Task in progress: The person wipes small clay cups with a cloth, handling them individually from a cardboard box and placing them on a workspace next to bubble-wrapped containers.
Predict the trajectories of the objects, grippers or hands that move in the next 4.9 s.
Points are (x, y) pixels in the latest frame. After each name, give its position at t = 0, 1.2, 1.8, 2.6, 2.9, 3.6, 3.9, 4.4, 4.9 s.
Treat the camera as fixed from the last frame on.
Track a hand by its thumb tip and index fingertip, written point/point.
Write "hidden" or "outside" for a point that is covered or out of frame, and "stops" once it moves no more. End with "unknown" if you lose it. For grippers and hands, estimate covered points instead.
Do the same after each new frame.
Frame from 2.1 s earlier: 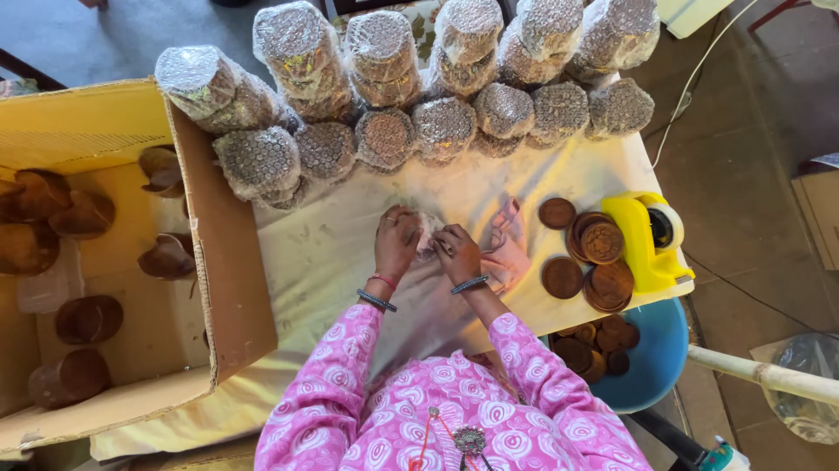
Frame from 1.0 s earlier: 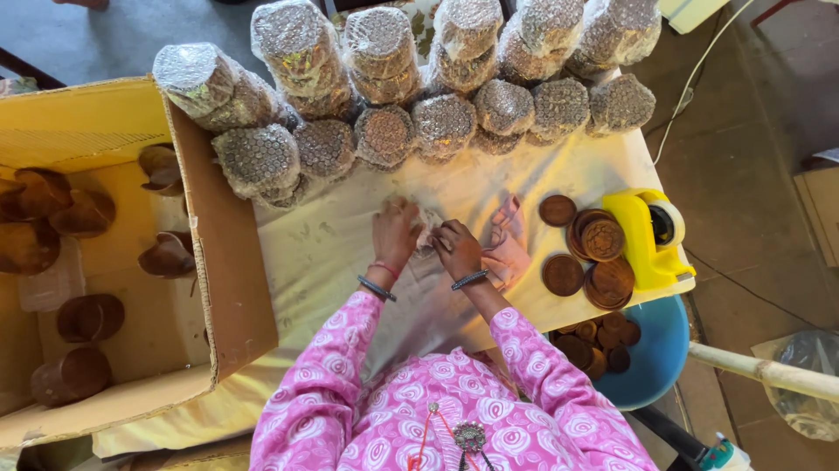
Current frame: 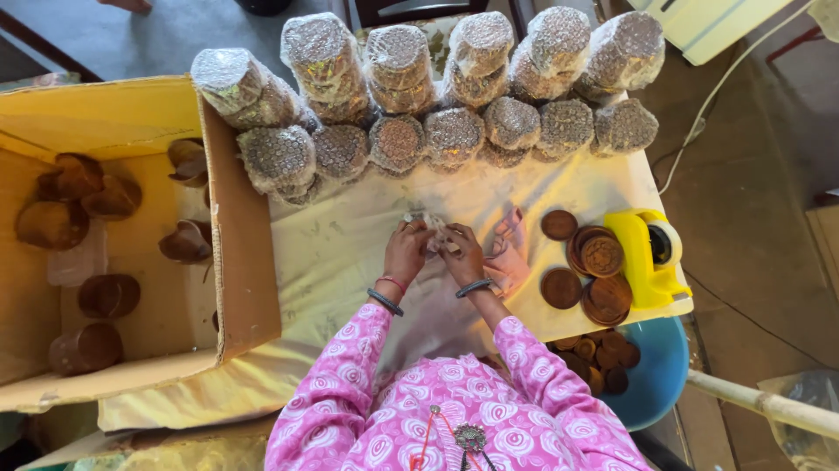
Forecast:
right hand: (439, 247)/(441, 226) (432, 246)/(433, 230) (520, 298)/(519, 290) (671, 273)/(670, 274) (677, 269)/(676, 272) (679, 303)/(675, 307) (670, 315)/(679, 319) (469, 262)/(475, 261) (435, 238)/(448, 242)

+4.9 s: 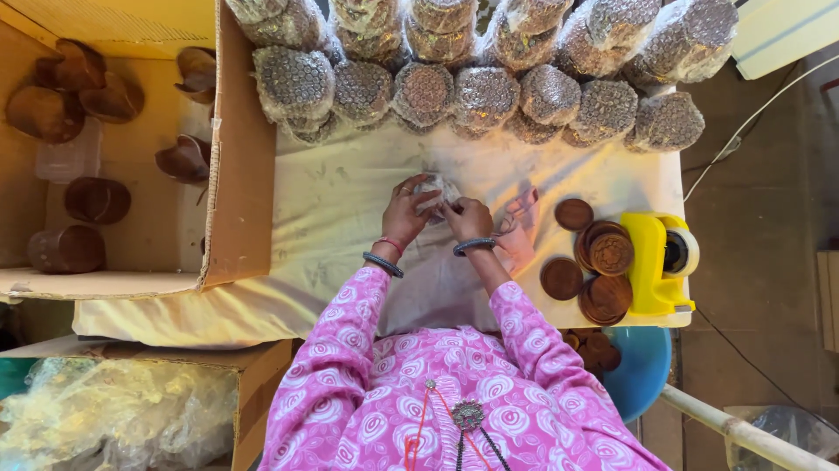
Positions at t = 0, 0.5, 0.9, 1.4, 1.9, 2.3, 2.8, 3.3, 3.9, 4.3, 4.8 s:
left hand: (436, 209)/(440, 192) (433, 212)/(441, 192) (435, 209)/(441, 190) (435, 210)/(442, 190) (436, 211)/(442, 192) (437, 210)/(443, 189) (437, 211)/(444, 189) (437, 210)/(431, 177) stops
right hand: (442, 205)/(454, 211) (446, 210)/(457, 208) (449, 212)/(452, 213) (465, 217)/(466, 210) (653, 285)/(653, 286) (676, 283)/(678, 284) (684, 310)/(679, 314) (628, 311)/(627, 310) (442, 194)/(452, 193) (449, 192)/(463, 179) (454, 198)/(477, 192)

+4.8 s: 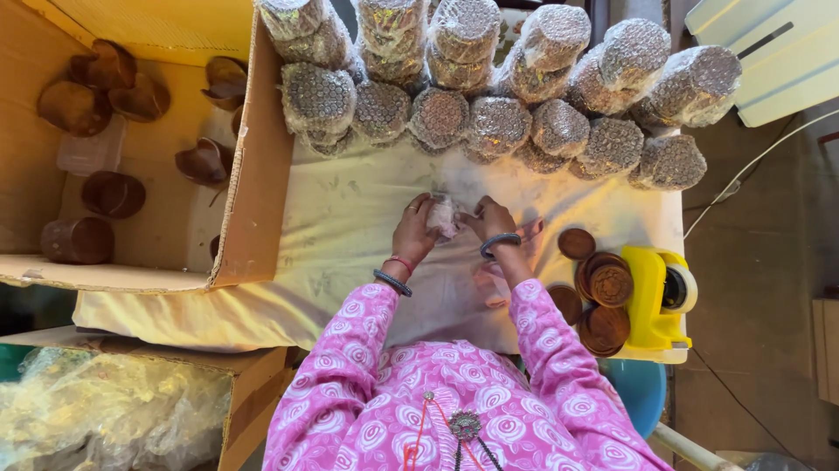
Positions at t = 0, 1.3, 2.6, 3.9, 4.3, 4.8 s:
left hand: (439, 231)/(434, 200) (440, 226)/(419, 190) (453, 224)/(419, 194) (455, 223)/(424, 192) (451, 225)/(418, 193) (455, 230)/(420, 200)
right hand: (457, 218)/(480, 214) (473, 228)/(475, 213) (458, 224)/(454, 216) (686, 325)/(688, 327) (672, 352)/(668, 355) (629, 351)/(626, 351)

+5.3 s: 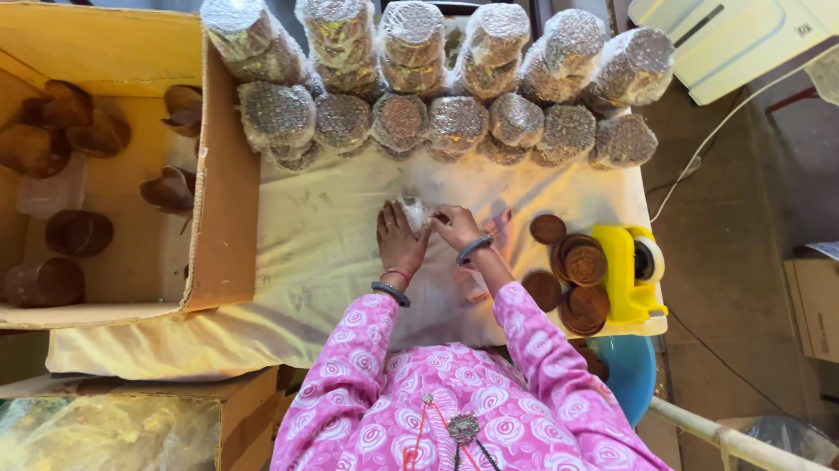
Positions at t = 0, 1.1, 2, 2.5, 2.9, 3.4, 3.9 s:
bubble-wrapped clay cup: (414, 215) (421, 214) (403, 237) (427, 252) (431, 249) (378, 125) (343, 82)
left hand: (428, 224)/(392, 200) (432, 228)/(396, 197) (365, 221)/(404, 208) (394, 230)/(428, 225) (378, 248)/(391, 248) (364, 260)/(381, 268) (368, 257)/(384, 268)
right hand: (428, 220)/(436, 219) (441, 225)/(446, 213) (424, 257)/(418, 233) (454, 249)/(439, 246) (452, 249)/(446, 245) (411, 133)/(412, 131) (380, 92)/(387, 95)

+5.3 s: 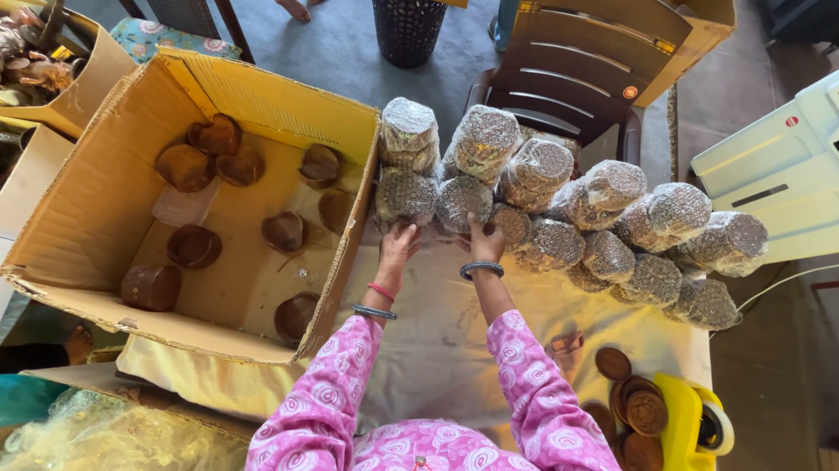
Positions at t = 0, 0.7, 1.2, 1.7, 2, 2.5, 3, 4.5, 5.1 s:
bubble-wrapped clay cup: (463, 203) (454, 241) stops
pink cloth: (564, 356) (564, 356) (542, 436) (550, 408) (557, 378) (559, 366) (552, 359) (547, 350) (548, 361)
small brown clay cup: (336, 209) (336, 209) (336, 209) (336, 209) (336, 209) (336, 209) (336, 209) (299, 222) (247, 272)
left hand: (413, 227)/(413, 220) (393, 356)/(399, 352) (375, 396)/(384, 401) (389, 395)/(394, 402) (435, 454)/(444, 420) (232, 289)/(235, 268) (168, 222)/(174, 222) (319, 202)/(316, 204) (255, 244)/(264, 244)
right hand: (472, 213)/(479, 224) (524, 327)/(530, 321) (512, 427)/(539, 390) (540, 398)/(544, 380) (532, 375)/(554, 357) (540, 369)/(560, 352) (532, 364)/(556, 349) (529, 351)/(553, 341) (528, 364)/(549, 350)

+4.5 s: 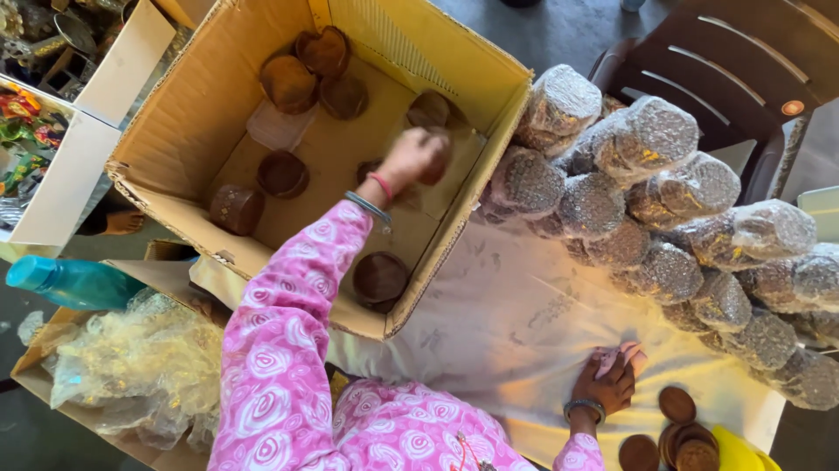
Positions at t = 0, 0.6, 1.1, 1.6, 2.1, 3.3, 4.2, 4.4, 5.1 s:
pink cloth: (620, 360) (614, 365) (589, 363) (587, 387) (547, 333) (541, 347) (512, 306) (527, 313) (556, 330)
small brown clay cup: (433, 158) (436, 211) (542, 333) (537, 336) (517, 324) (544, 324) (524, 341) (533, 337) (532, 329)
left hand: (440, 140)/(434, 141) (399, 172)/(406, 173) (512, 295)/(515, 295) (512, 298)/(511, 299) (514, 302)/(517, 303) (516, 317)/(524, 314) (507, 340)/(514, 333) (507, 351)/(516, 347) (521, 340)/(532, 328)
right hand: (596, 353)/(624, 351) (589, 364)/(615, 358) (572, 374)/(588, 356) (580, 388)/(590, 372) (525, 349)/(539, 334) (562, 343)/(558, 338) (512, 291)/(513, 280) (520, 311)/(522, 288) (540, 345)/(551, 327)

